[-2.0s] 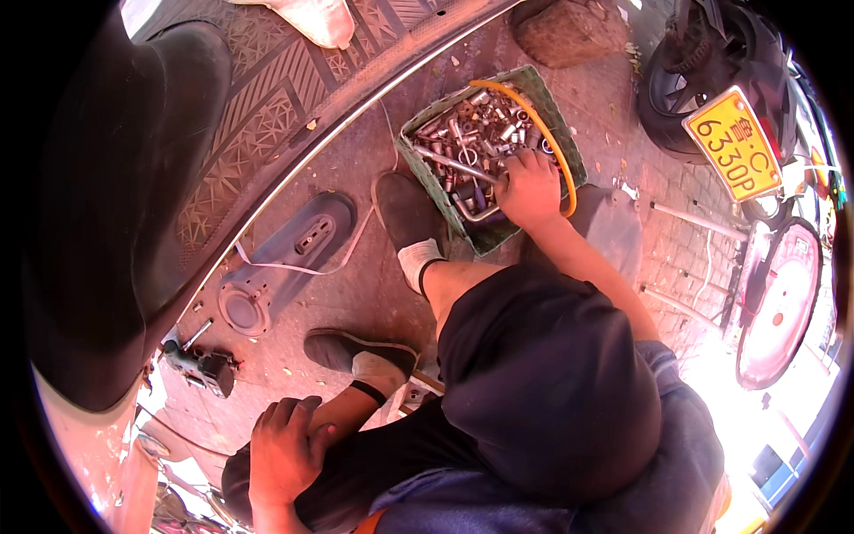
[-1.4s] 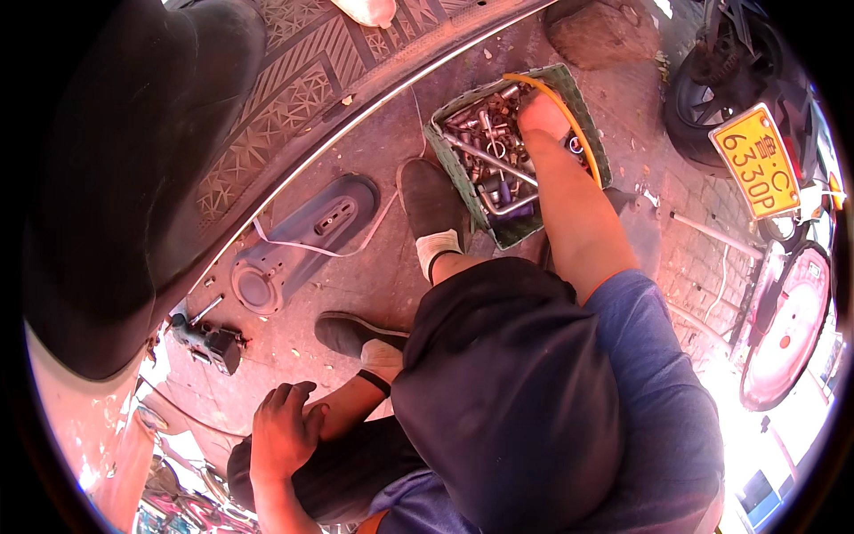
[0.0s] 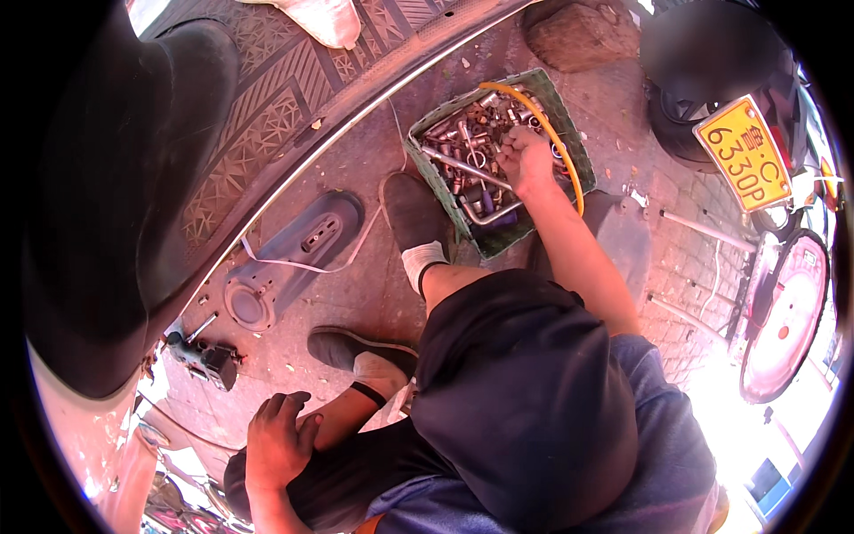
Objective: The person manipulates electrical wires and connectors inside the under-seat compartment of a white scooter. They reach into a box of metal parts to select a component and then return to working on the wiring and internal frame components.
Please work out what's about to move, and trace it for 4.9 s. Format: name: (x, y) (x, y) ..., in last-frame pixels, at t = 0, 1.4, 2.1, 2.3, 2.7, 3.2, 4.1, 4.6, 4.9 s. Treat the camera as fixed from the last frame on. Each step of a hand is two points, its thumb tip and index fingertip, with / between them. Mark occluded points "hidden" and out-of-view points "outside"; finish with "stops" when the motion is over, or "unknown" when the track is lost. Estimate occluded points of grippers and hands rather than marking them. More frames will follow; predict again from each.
left hand: (315, 418)/(303, 400) (315, 422)/(304, 401) (315, 425)/(303, 403) (312, 423)/(299, 401) (320, 430)/(308, 411) (318, 429)/(304, 409) (318, 419)/(305, 399) (336, 428)/(322, 398) (333, 428)/(322, 397)
right hand: (511, 136)/(513, 134) (497, 155)/(477, 133) (523, 208)/(500, 185) (526, 245)/(513, 227) (556, 282)/(557, 277) (572, 286)/(574, 273) (533, 127)/(525, 97) (554, 165)/(537, 142) (561, 181)/(548, 160)

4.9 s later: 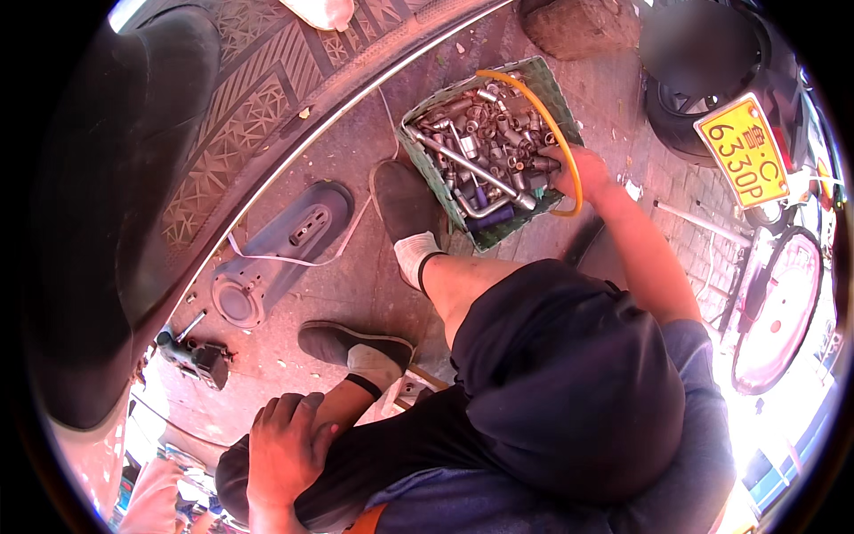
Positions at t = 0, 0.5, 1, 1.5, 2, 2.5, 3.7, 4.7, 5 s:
small metal fastener: hidden hidden hidden hidden hidden (677, 137) (311, 489) (333, 447) (318, 433)
left hand: (329, 429)/(317, 399) (327, 426)/(314, 396) (327, 427)/(315, 399) (329, 425)/(315, 397) (323, 422)/(308, 398) (325, 443)/(310, 429) (321, 489)/(306, 483) (335, 459)/(318, 449) (330, 442)/(308, 433)
right hand: (557, 170)/(543, 148) (537, 132)/(529, 115) (537, 163)/(526, 155) (540, 130)/(533, 123) (545, 126)/(549, 118) (671, 163)/(667, 136) (322, 507)/(335, 487) (321, 444)/(351, 432) (316, 437)/(342, 428)

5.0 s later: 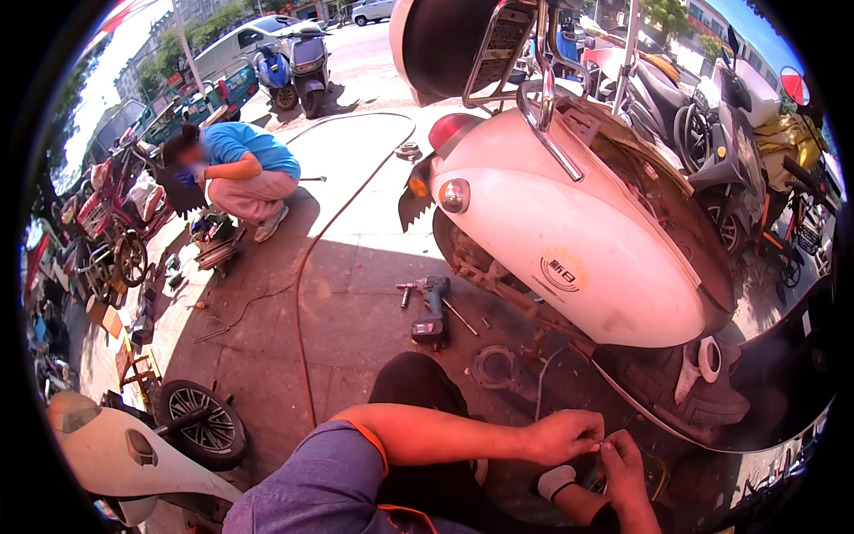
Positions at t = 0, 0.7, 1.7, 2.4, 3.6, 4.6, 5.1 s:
small metal fastener: (602, 442) (605, 436) (611, 440) hidden hidden hidden (719, 318)
left hand: (595, 448)/(593, 438) (597, 446)/(594, 438) (609, 439)/(604, 446) (573, 462)/(565, 455) (481, 518)/(479, 513) (562, 446)/(559, 444) (690, 236)/(675, 239)
right hand: (606, 441)/(603, 451) (607, 441)/(603, 450) (620, 443)/(622, 439) (710, 439)/(711, 437) (603, 449)/(614, 440) (610, 399)/(610, 391) (717, 316)/(724, 315)

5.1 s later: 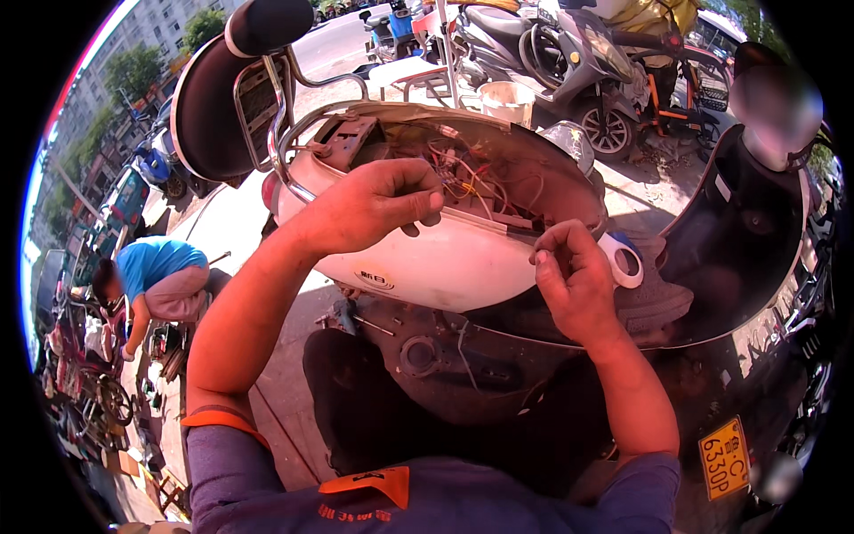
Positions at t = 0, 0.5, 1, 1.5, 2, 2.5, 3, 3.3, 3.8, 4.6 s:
left hand: (436, 205)/(429, 212) (422, 183)/(415, 198) (441, 175)/(441, 183) (443, 169)/(445, 173) (443, 167)/(446, 169) (444, 168)/(446, 171) (439, 168)/(442, 174) stops
right hand: (531, 256)/(540, 251) (468, 187)/(470, 189) (456, 176)/(460, 174) (460, 174)/(463, 170) (457, 173)/(460, 169) (452, 163)/(454, 159) (444, 169)/(447, 167) stops

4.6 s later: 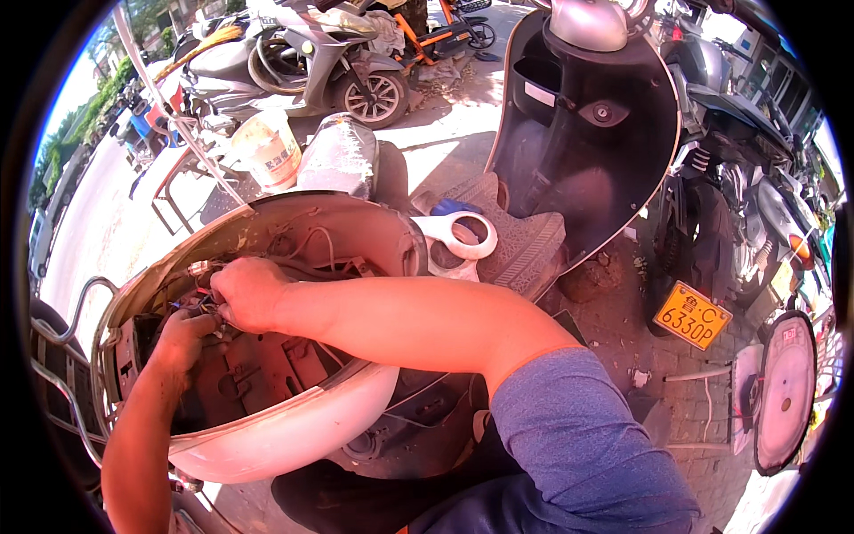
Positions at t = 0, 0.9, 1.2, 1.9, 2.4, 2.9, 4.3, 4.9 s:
right hand: (227, 312)/(227, 303) (225, 312)/(231, 300) (225, 313)/(230, 301) (223, 311)/(222, 301) (221, 311)/(224, 299) (228, 314)/(229, 304) (237, 313)/(239, 302) (248, 265)/(234, 263)

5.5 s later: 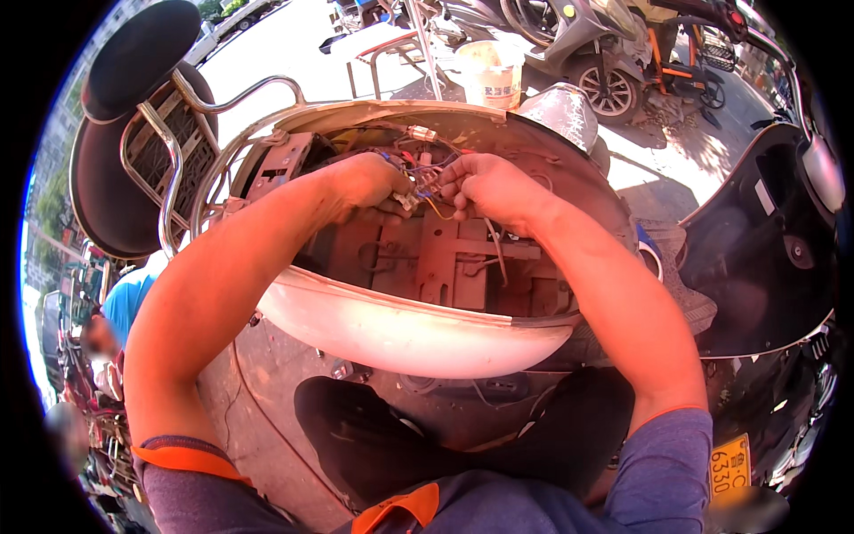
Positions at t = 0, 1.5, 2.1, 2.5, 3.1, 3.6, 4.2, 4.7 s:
wire terminal block with colored wires: (418, 194) (411, 189) (413, 194) (427, 189) (436, 181) (433, 184) stops
left hand: (411, 186)/(416, 193) (412, 186)/(419, 191) (409, 193)/(418, 194) (431, 184)/(437, 192) (446, 171)/(448, 181) (444, 178)/(446, 186) (435, 178)/(441, 187) (437, 180)/(441, 187)
right hand: (452, 180)/(440, 184) (420, 183)/(422, 175) (423, 190)/(429, 182) (429, 183)/(434, 179) (433, 176)/(437, 173) (429, 183)/(430, 177) (426, 182)/(420, 169) (437, 183)/(433, 167)

